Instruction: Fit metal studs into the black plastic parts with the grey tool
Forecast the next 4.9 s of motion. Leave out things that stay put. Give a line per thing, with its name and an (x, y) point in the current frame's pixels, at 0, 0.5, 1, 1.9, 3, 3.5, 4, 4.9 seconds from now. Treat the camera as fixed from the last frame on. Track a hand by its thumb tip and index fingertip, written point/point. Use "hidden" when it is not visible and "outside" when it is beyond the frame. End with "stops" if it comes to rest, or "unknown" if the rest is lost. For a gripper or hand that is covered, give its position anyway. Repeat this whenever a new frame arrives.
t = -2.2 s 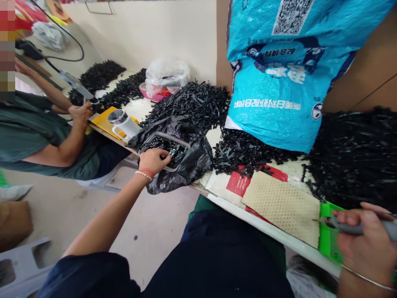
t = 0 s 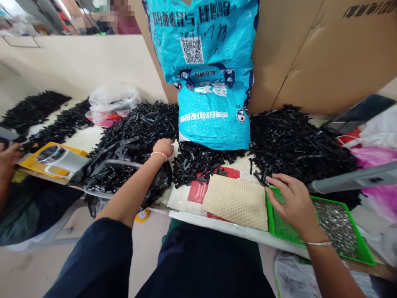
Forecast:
black plastic strip with joint: hidden hidden hidden hidden hidden (175, 158) (206, 190) (217, 204)
right hand: (270, 190)/(267, 179) (263, 180)/(262, 174) (254, 177)/(252, 170) (173, 166)/(176, 158) (191, 165)/(189, 161) (253, 168)/(251, 164) (251, 187)/(250, 175) (234, 216)/(225, 214)

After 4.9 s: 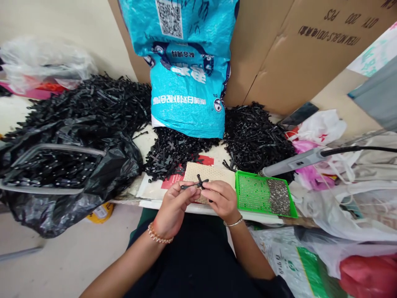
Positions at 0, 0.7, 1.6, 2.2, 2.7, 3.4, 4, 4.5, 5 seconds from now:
black plastic strip with joint: (193, 185) (190, 184) (189, 188) (184, 188) (174, 193) (193, 200) (198, 196) (200, 201) (190, 195)
black plastic strip: hidden hidden hidden hidden hidden (189, 176) (195, 176) (196, 180) (186, 176)
left hand: (198, 188)/(192, 185) (195, 187)/(191, 185) (194, 189)/(190, 181) (180, 182)/(181, 186) (171, 185)/(174, 189) (190, 192)/(190, 195) (198, 189)/(198, 191) (200, 193)/(196, 194) (188, 186)/(186, 188)
right hand: (208, 195)/(200, 194) (203, 197)/(198, 188) (199, 190)/(198, 188) (201, 160)/(199, 160) (203, 158)/(202, 155) (191, 178)/(190, 167) (198, 178)/(198, 169) (199, 184)/(198, 174) (189, 179)/(191, 173)

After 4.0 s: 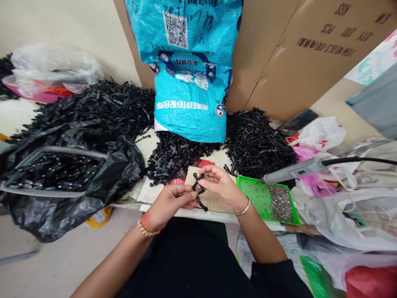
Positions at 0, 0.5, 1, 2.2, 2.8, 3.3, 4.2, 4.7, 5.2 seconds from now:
black plastic strip with joint: (200, 201) (202, 206) (192, 200) (170, 183) (156, 189) (147, 198) (145, 210) (143, 222) (163, 213)
black plastic strip: (197, 180) (198, 184) (188, 181) (157, 174) (143, 180) (130, 192) (131, 202) hidden hidden
left hand: (201, 194)/(200, 196) (203, 198)/(198, 199) (190, 191)/(188, 192) (162, 177)/(165, 169) (144, 186)/(151, 177) (142, 195)/(143, 187) (140, 203)/(137, 201) (130, 221)/(127, 226) (149, 225)/(156, 212)
right hand: (200, 183)/(200, 174) (201, 189)/(200, 179) (191, 184)/(193, 178) (174, 175)/(179, 171) (159, 181)/(167, 176) (148, 191)/(158, 183) (142, 204)/(147, 193) (148, 216)/(150, 203) (166, 220)/(172, 199)

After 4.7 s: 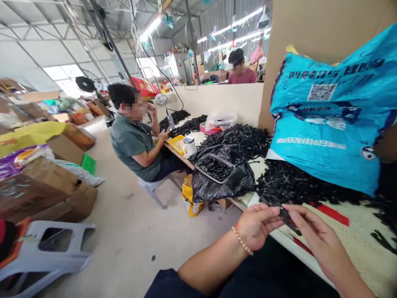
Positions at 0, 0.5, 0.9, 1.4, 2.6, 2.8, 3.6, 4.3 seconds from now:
black plastic strip with joint: (287, 219) (305, 225) (318, 217) (353, 229) outside outside outside outside
left hand: (283, 210)/(274, 215) (306, 221)/(296, 219) (329, 220)/(317, 221) (361, 232)/(345, 229) outside outside outside outside
right hand: (293, 217)/(287, 210) (309, 232)/(305, 221) (326, 228)/(320, 220) (358, 241)/(355, 228) outside outside outside outside

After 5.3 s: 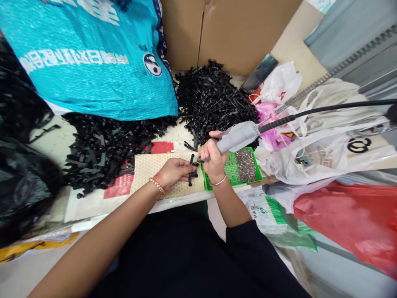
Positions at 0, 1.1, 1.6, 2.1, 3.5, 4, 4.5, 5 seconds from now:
grey electric screwdriver: (232, 140) (246, 160) (242, 162) (238, 162) (253, 160) (234, 145) (230, 147) (229, 147)
left hand: (202, 170)/(194, 171) (197, 164)/(192, 166) (196, 171)/(191, 165) (197, 170)/(190, 163) stops
right hand: (210, 139)/(212, 136) (223, 160)/(226, 154) (221, 162)/(223, 157) (217, 164)/(221, 157) (228, 159)/(230, 151) (209, 147)/(211, 141) (207, 149)/(209, 142) (205, 150)/(207, 143)

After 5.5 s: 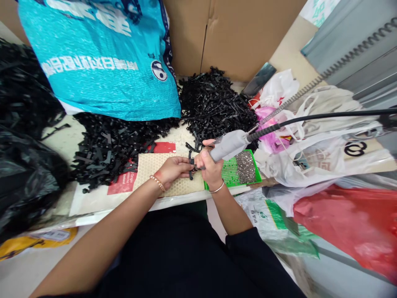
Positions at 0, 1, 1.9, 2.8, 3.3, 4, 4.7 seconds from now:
grey electric screwdriver: (225, 147) (241, 160) (234, 161) (239, 140) (228, 137) (223, 139) (223, 144)
right hand: (203, 150)/(205, 144) (221, 162)/(224, 155) (214, 164)/(216, 157) (219, 139)/(219, 132) (208, 138)/(208, 135) (203, 142)/(205, 138) (202, 146)/(208, 137)

